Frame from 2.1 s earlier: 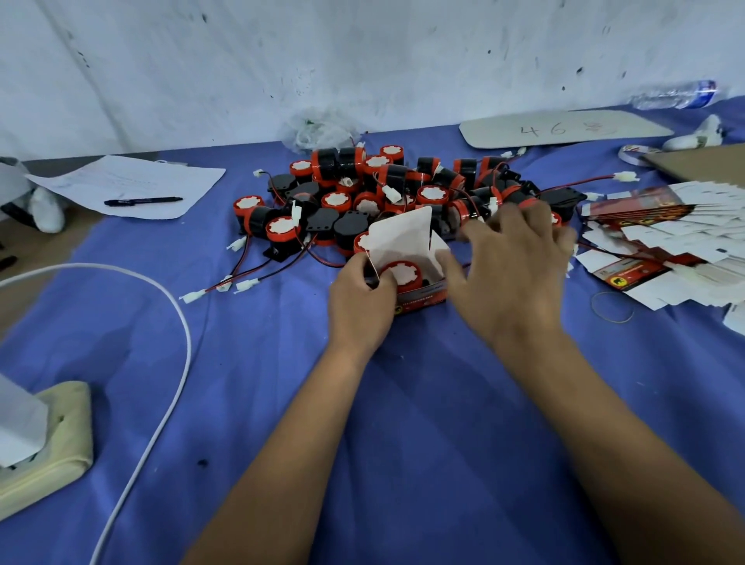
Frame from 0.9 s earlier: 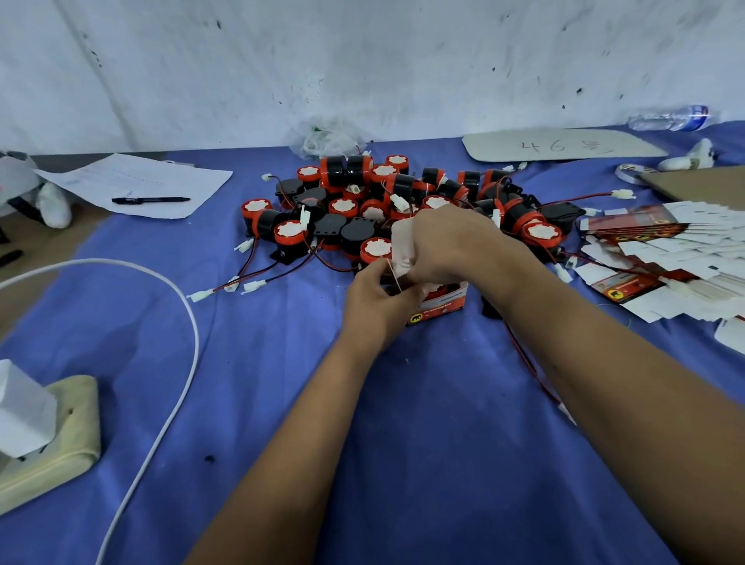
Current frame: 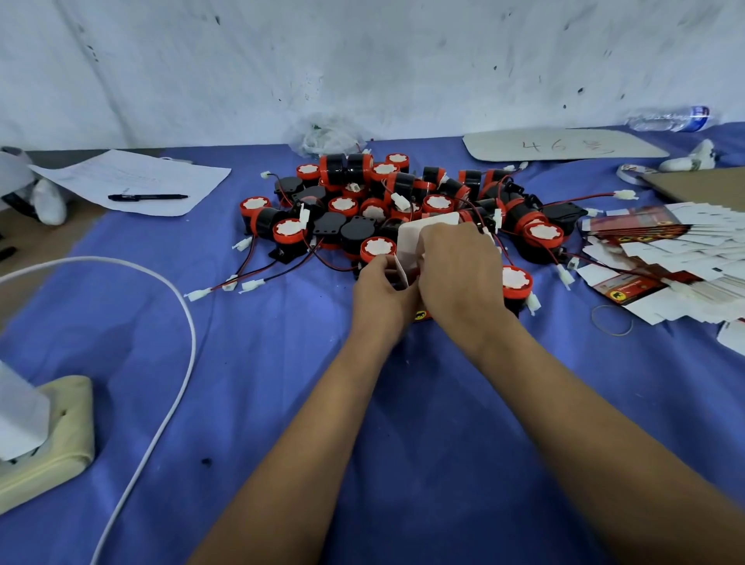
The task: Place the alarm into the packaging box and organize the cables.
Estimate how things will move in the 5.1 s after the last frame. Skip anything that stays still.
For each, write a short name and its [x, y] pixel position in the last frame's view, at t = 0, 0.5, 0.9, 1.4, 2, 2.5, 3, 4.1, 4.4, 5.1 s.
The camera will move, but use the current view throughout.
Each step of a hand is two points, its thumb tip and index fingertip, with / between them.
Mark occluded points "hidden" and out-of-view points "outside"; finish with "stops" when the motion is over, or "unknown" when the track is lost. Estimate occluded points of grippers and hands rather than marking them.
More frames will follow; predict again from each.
red and white packaging box: [419, 277] [436, 290] [435, 289] [436, 283] [429, 277] [429, 287] [416, 293] [415, 297] [412, 298] [407, 292]
left hand: [420, 279]/[410, 270] [422, 284]/[409, 268] [421, 276]/[408, 268] [439, 298]/[421, 272] [430, 309]/[420, 270] [393, 262]/[402, 270] [404, 278]/[401, 257] [411, 321]/[404, 279] [406, 323]/[407, 274] [413, 317]/[403, 263]
right hand: [433, 254]/[428, 242] [414, 258]/[423, 268] [425, 267]/[409, 272] [427, 277]/[420, 285] [436, 297]/[430, 309] [447, 244]/[452, 240] [438, 276]/[427, 246] [414, 311]/[408, 273] [418, 292]/[412, 270] [420, 288]/[395, 267]

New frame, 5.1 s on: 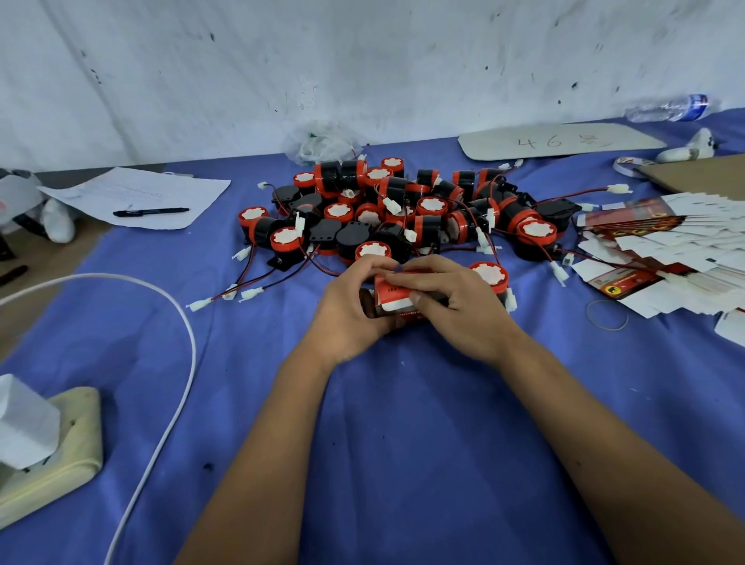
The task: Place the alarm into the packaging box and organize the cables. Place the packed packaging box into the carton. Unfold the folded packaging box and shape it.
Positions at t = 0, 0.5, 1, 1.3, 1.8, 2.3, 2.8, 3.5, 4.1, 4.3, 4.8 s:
red and white packaging box: [400, 295] [400, 292] [403, 294] [403, 293] [401, 289] [710, 207] hidden hidden hidden hidden hidden
red and white packaging box: hidden hidden hidden hidden hidden hidden hidden hidden [625, 223] [623, 221] [657, 168]
left hand: [407, 318]/[396, 266] [408, 315]/[392, 262] [389, 301]/[387, 294] [394, 305]/[390, 279] [396, 304]/[392, 293] [711, 235]/[722, 211] outside outside [632, 248]/[607, 232] [614, 240]/[599, 231] [603, 208]/[605, 191]
right hand: [413, 290]/[387, 270] [409, 294]/[402, 271] [427, 292]/[419, 282] [427, 292]/[410, 279] [413, 310]/[404, 289] [711, 230]/[710, 203] outside outside [646, 241]/[638, 206] [644, 221]/[635, 230] [733, 180]/[713, 178]

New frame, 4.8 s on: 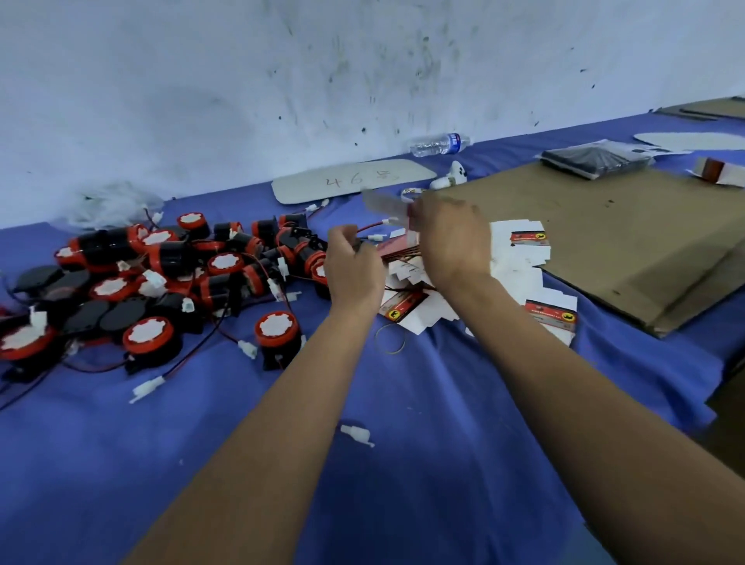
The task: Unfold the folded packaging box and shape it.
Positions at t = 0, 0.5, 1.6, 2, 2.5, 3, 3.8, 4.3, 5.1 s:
red and white packaging box: [391, 209] [184, 378] [167, 367] [140, 373] [165, 347] [191, 341] [159, 343] [157, 346] [170, 352]
left hand: [361, 247]/[361, 232] [88, 329]/[143, 325] [175, 436]/[101, 305] [153, 374]/[87, 300] [135, 342]/[106, 301] [167, 371]/[148, 311] [179, 363]/[174, 348] [161, 350]/[129, 303] [188, 384]/[138, 309]
right hand: [438, 214]/[429, 212] [198, 304]/[204, 314] [157, 335]/[135, 363] [145, 334]/[118, 372] [155, 350]/[158, 324] [176, 336]/[176, 329] [177, 306]/[138, 329] [154, 332]/[155, 346] [157, 345]/[147, 356]

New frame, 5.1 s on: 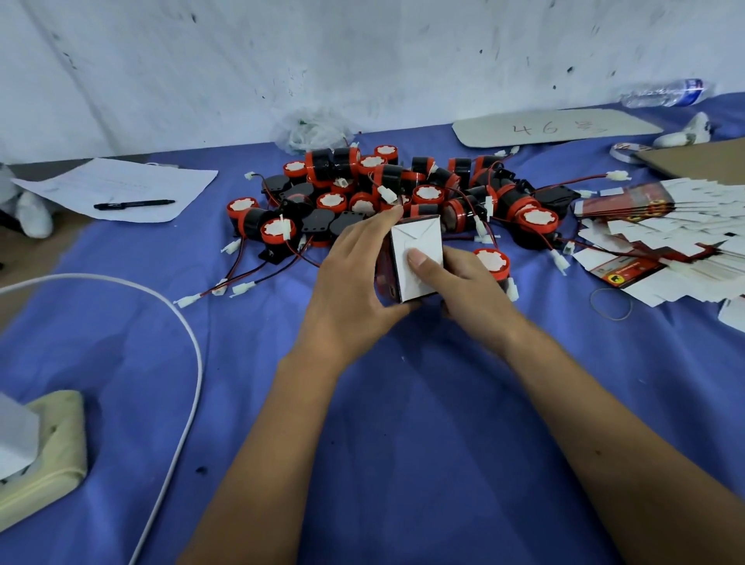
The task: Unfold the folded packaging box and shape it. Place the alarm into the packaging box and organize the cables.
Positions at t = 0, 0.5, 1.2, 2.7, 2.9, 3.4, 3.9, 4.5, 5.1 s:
red and white packaging box: [413, 259] [417, 254] [408, 280] [406, 293] [403, 294] [414, 285] [409, 288] [421, 289] [425, 289]
red and black wired alarm: [491, 267] [491, 267] [491, 267] [414, 259] [404, 264] [413, 275] hidden hidden hidden
left hand: [423, 291]/[395, 213] [433, 285]/[402, 210] [393, 277]/[377, 228] [379, 272]/[402, 265] [389, 269]/[401, 265] [405, 263]/[398, 252] [407, 287]/[404, 275] [396, 277]/[408, 266] [408, 273]/[401, 268]
right hand: [411, 248]/[399, 257] [420, 253]/[416, 232] [477, 220]/[495, 236] [408, 279]/[407, 234] [418, 270]/[404, 247] [438, 274]/[476, 280] [416, 254]/[426, 259] [422, 259]/[421, 245] [436, 254]/[436, 254]

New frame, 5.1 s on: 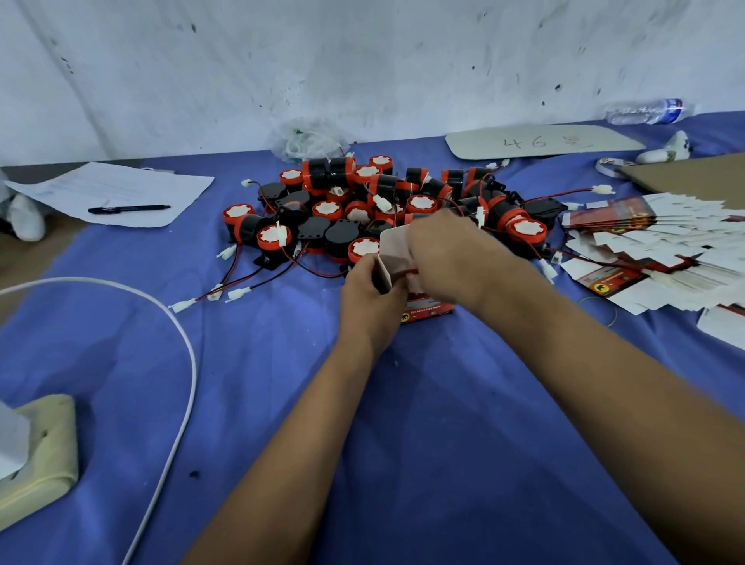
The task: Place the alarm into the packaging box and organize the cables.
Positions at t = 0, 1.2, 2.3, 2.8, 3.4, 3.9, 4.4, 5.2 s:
red and white packaging box: [419, 296] [412, 286] [424, 284] [419, 282] [418, 281] [428, 286] [436, 288] [408, 306]
left hand: [402, 280]/[396, 276] [404, 288]/[400, 272] [416, 284]/[403, 281] [435, 305]/[415, 270] [430, 305]/[412, 275] [416, 280]/[421, 276] [417, 260]/[414, 288] [372, 280]/[396, 281]
right hand: [430, 262]/[430, 263] [389, 247]/[387, 243] [407, 261]/[428, 277] [420, 277]/[406, 280] [416, 279]/[412, 286] [427, 290]/[438, 311] [440, 258]/[441, 255] [414, 315]/[406, 291]

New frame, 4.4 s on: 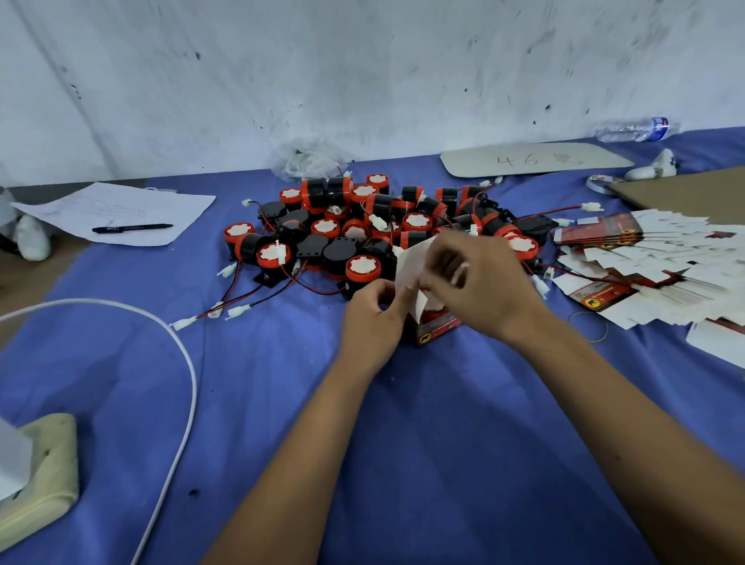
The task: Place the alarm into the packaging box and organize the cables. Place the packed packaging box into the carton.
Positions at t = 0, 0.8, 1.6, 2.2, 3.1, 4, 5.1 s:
red and white packaging box: [431, 305] [403, 323] [399, 322] [395, 315] [390, 314] [426, 300] hidden
left hand: [412, 277]/[409, 305] [369, 297]/[392, 298] [394, 349]/[382, 301] [396, 328]/[382, 285] [381, 318]/[385, 302] [416, 314]/[401, 311] outside
right hand: [434, 276]/[434, 273] [410, 331]/[402, 308] [397, 318]/[387, 290] [407, 311]/[378, 288] [397, 315]/[396, 309] [439, 317]/[422, 287] outside

